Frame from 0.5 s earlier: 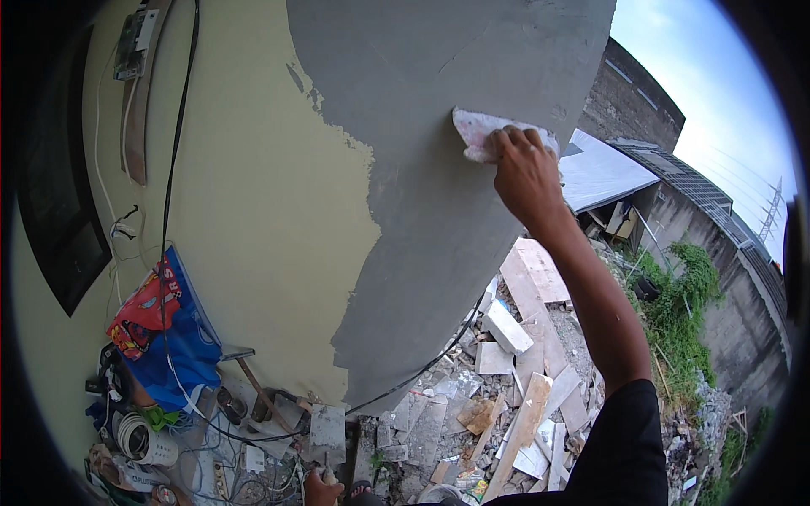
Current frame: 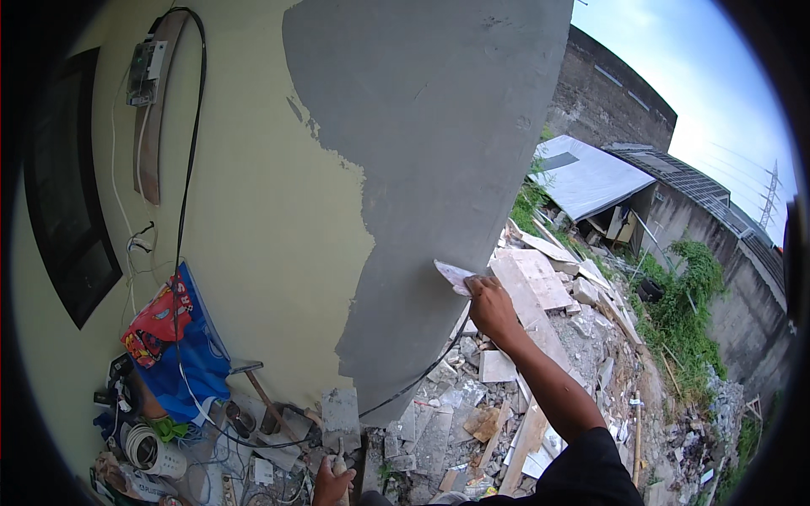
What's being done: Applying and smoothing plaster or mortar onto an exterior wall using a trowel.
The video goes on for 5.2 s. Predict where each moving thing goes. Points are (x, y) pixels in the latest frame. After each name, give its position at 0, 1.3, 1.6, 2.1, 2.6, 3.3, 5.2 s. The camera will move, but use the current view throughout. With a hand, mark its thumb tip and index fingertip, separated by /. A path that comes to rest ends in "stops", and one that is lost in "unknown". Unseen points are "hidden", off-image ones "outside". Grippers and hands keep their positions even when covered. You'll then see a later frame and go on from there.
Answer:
white and pink plastering pad: (458, 277) (447, 201) (441, 203) (430, 228) (399, 251) (510, 202) (542, 357)
metal trowel with wooden handle: (340, 420) (347, 419) (335, 416) (335, 412) (332, 410) (331, 412) (445, 392)
left hand: (354, 471)/(337, 457) (353, 471)/(340, 457) (339, 470)/(327, 455) (338, 468)/(326, 454) (334, 468)/(320, 455) (335, 466)/(322, 453) (402, 439)/(408, 438)
right hand: (479, 292)/(470, 278) (438, 234)/(451, 211) (431, 226)/(457, 206) (419, 256)/(441, 230) (392, 279)/(414, 254) (472, 227)/(501, 203) (541, 388)/(543, 389)

